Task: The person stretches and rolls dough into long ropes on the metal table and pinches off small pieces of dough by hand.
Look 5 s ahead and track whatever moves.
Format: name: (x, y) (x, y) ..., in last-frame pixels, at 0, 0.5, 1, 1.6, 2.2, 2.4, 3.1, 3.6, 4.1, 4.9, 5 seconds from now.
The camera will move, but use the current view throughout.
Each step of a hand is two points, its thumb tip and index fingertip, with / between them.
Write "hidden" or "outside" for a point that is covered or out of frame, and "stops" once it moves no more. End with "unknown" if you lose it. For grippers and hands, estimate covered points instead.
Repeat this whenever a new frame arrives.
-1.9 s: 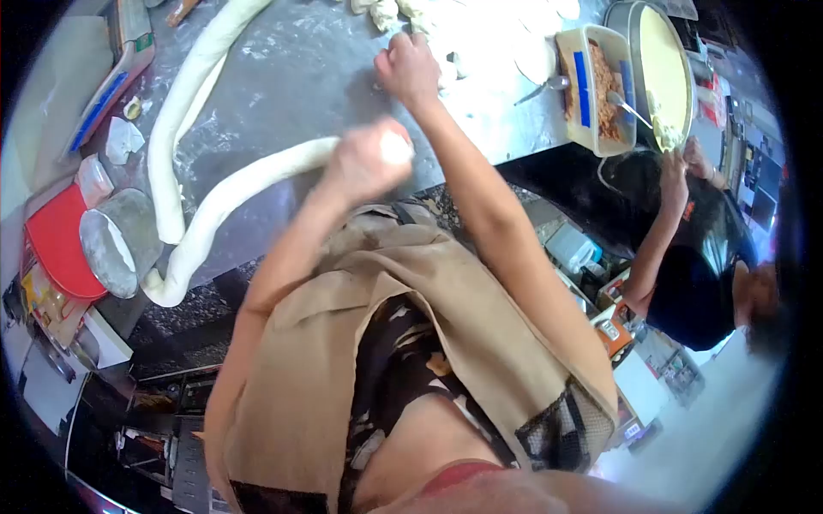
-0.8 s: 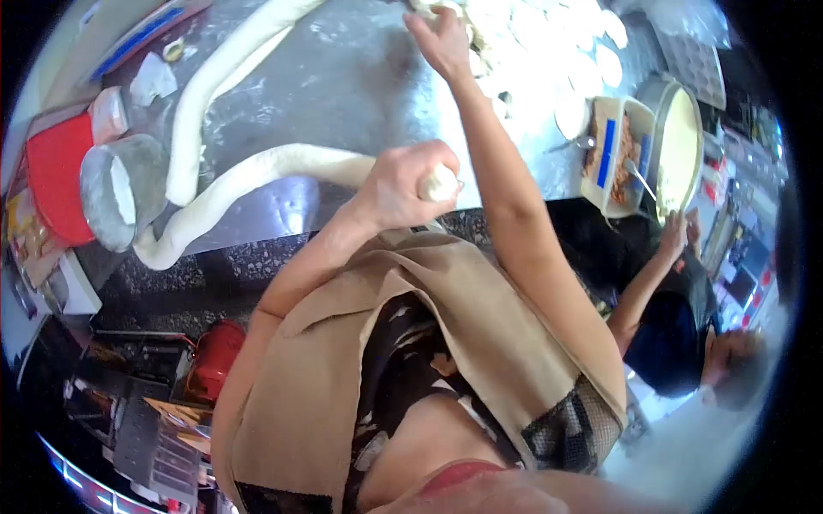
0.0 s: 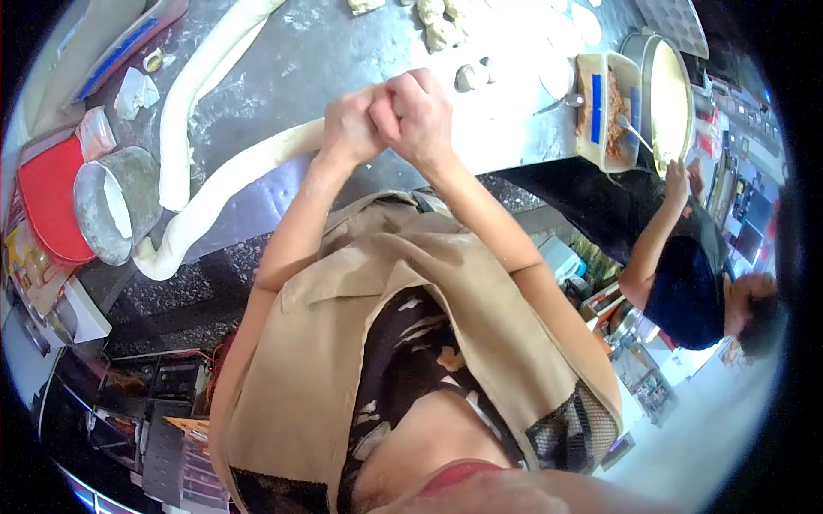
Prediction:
long dough rope: (244, 167) (237, 182) (248, 180) (239, 189) (262, 181) (245, 200) (240, 193) (206, 222) (219, 196) (256, 250) (303, 197)
small dough piece: hidden hidden hidden hidden hidden hidden (403, 45) (398, 72) stops
small dough piece: hidden hidden hidden hidden hidden hidden hidden hidden (361, 5) (344, 30) (344, 30)
left hand: (401, 114)/(394, 98) (407, 124)/(385, 94) (396, 129)/(386, 113) (386, 136)/(366, 100) (410, 147)/(400, 136) (386, 131)/(371, 119) (385, 161)/(373, 146) (336, 163)/(322, 129) (350, 156)/(338, 146) (233, 233)/(216, 223) (275, 201)/(269, 188)
right hand: (382, 96)/(390, 89) (356, 129)/(355, 96) (369, 101)/(383, 82) (361, 146)/(362, 111) (414, 78)/(441, 61) (365, 172)/(368, 127) (365, 75)/(382, 60) (309, 162)/(312, 132) (325, 50)/(338, 32) (465, 247)/(472, 201) (531, 161)/(528, 145)

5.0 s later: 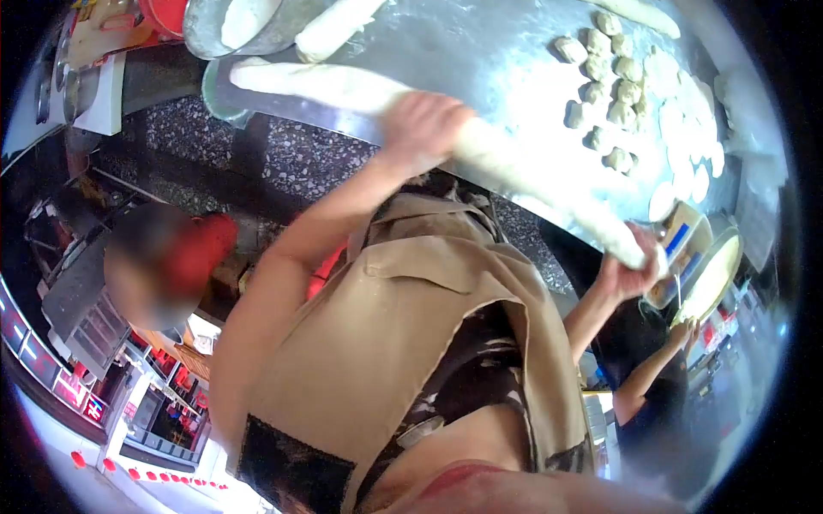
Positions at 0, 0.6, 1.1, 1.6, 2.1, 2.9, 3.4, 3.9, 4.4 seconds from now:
long dough rope: (482, 144) (512, 133) (466, 128) (477, 120) (476, 110) (513, 151) (559, 144) (529, 121) (477, 116)
left hand: (452, 126)/(467, 112) (497, 105)/(504, 79) (404, 104)/(406, 69) (379, 75)/(383, 44) (348, 104)/(346, 70) (436, 165)/(441, 121) (505, 103)/(514, 74) (383, 85)/(384, 53) (393, 113)/(395, 74)
right hand: (653, 255)/(654, 243) (580, 146)/(599, 136) (503, 129)/(530, 115) (537, 127)/(552, 117) (546, 128)/(561, 126) (550, 147)/(571, 146) (605, 171)/(623, 166) (593, 220)/(608, 208) (505, 162)/(499, 158)

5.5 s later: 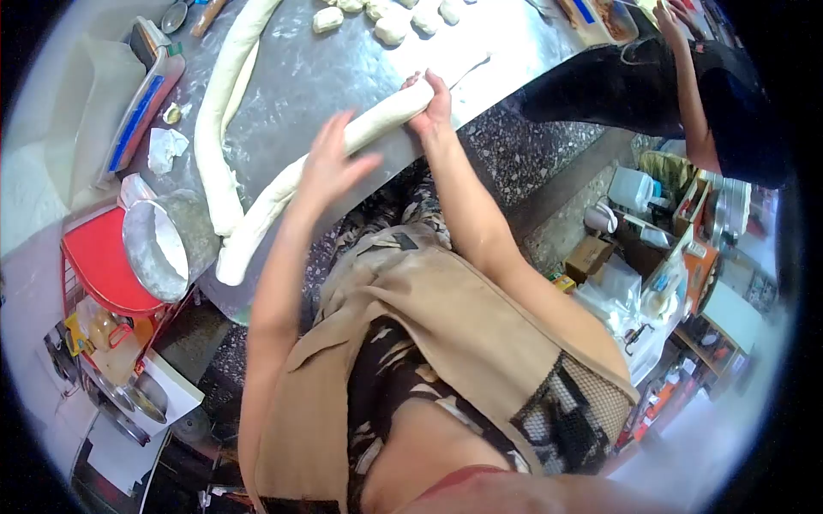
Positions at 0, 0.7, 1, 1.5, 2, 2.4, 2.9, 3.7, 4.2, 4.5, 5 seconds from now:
long dough rope: (306, 168) (399, 146) (407, 133) (424, 110) (365, 98) (363, 108) (374, 90) (412, 47) (419, 41) (440, 84) (410, 61)
left hand: (376, 157)/(350, 112) (402, 164)/(398, 177) (402, 169)/(399, 169) (395, 145)/(386, 121) (339, 85)/(322, 71) (335, 135)/(314, 117) (297, 158)/(274, 143) (353, 78)/(338, 60) (338, 94)/(321, 77) (347, 117)/(329, 94) (411, 73)/(385, 52)
right hand: (426, 70)/(420, 73) (496, 32)/(486, 33) (546, 26)/(536, 25) (574, 19)/(567, 20) (339, 88)/(338, 55) (397, 75)/(395, 49) (443, 54)/(452, 29) (502, 14)/outside (543, 21)/(538, 9) (551, 19)/(545, 5) (420, 41)/(430, 9)

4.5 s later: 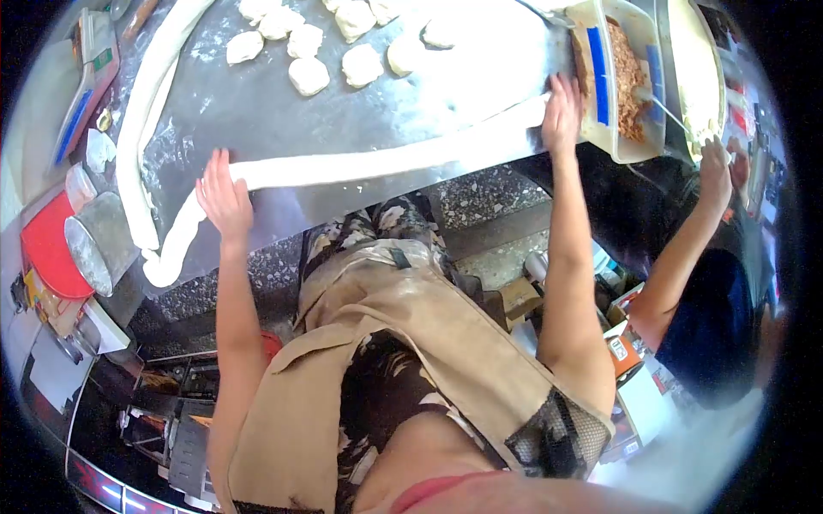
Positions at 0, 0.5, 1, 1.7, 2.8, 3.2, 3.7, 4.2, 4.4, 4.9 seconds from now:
long dough rope: (341, 167) (313, 132) (290, 156) (268, 253) (252, 231) (243, 263) (244, 264) (243, 260) (247, 253) (237, 251)
small dough piece: hidden hidden hidden hidden hidden hidden hidden hidden (439, 138) (465, 65)
left hand: (240, 179)/(224, 151) (313, 144)/(289, 112) (271, 186)/(253, 150) (287, 254)/(296, 249) (216, 274)/(204, 247) (381, 178)/(372, 146) (407, 179)/(401, 135) (437, 173)/(426, 121) (436, 169)/(426, 144) (395, 159)/(387, 154)
right hand: (550, 98)/(554, 75) (332, 106)/(360, 61) (391, 130)/(425, 104) (407, 121)/(394, 127) (384, 102)/(381, 103) (356, 134)/(366, 111) (354, 148)/(372, 84) (409, 125)/(444, 100) (406, 145)/(429, 130) (434, 82)/(468, 52)

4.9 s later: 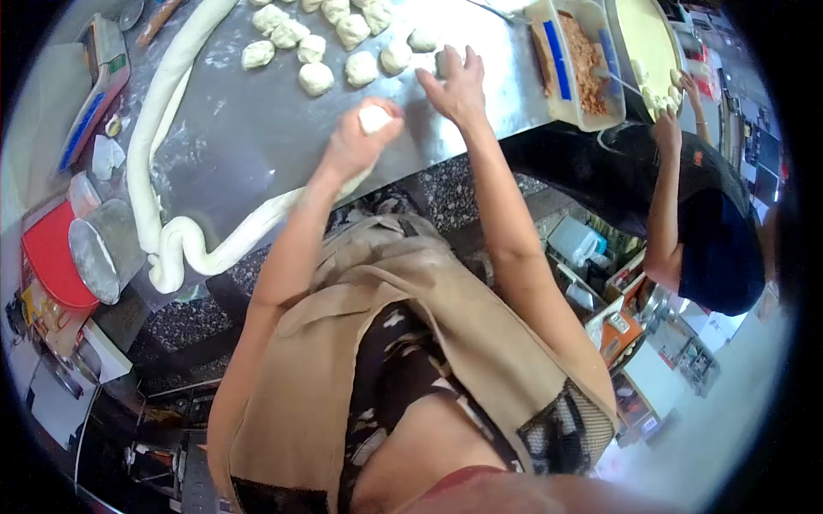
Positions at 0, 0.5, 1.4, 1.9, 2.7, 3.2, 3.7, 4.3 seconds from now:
long dough rope: (261, 222) (238, 241) (222, 257) (216, 259) (212, 260) (204, 272) (197, 259) (192, 256)
small dough piece: hidden (379, 140) (441, 94) stops
small dough piece: hidden hidden (361, 149) (414, 106) stops
small dough piece: hidden hidden hidden hidden (372, 87) (392, 90) stops
small dough piece: hidden hidden hidden hidden hidden (325, 172) (338, 107) (335, 110)
left hand: (399, 132)/(392, 130) (385, 156)/(374, 138) (357, 179)/(354, 152) (342, 161)/(332, 150) (342, 197)/(330, 191) (320, 198)/(307, 175) (284, 191)/(277, 188) (287, 195)/(280, 178)
right hand: (422, 75)/(447, 50) (353, 146)/(364, 123) (328, 168)/(336, 137) (384, 136)/(397, 96) (353, 105)/(373, 79) (291, 196)/(297, 173) (325, 152)/(329, 108) (246, 184)/(256, 175)

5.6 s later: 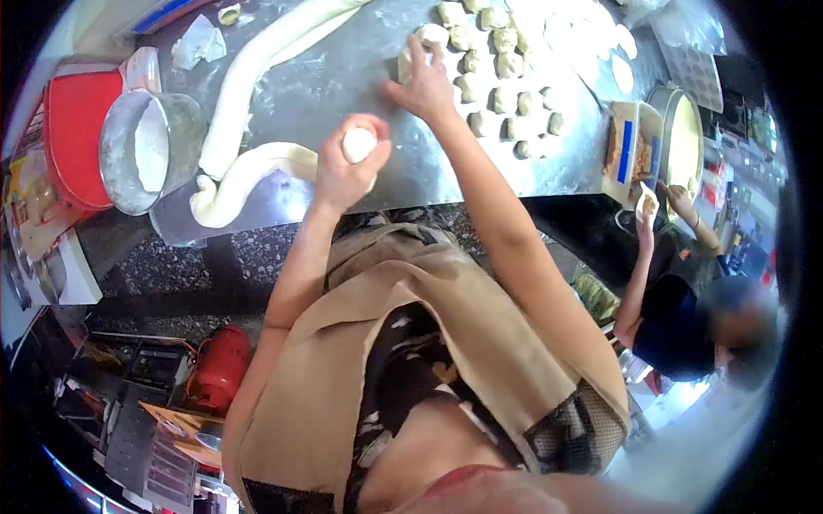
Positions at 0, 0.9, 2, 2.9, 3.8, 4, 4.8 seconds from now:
long dough rope: (280, 155) (276, 142) (421, 195) (451, 186) (405, 186) (401, 146) (359, 161)
small dough piece: (411, 64) hidden (443, 98) stops
left hand: (389, 150)/(376, 141) (403, 88)/(394, 73) (411, 201)/(413, 180) (391, 193)/(383, 161) (304, 208)/(301, 181) (299, 173)/(279, 165) (340, 152)/(324, 122)
right hand: (396, 76)/(416, 50) (390, 50)/(400, 46) (572, 196)/(569, 185) (391, 191)/(408, 159) (421, 197)/(442, 170) (424, 124)/(434, 119) (373, 143)/(394, 113)

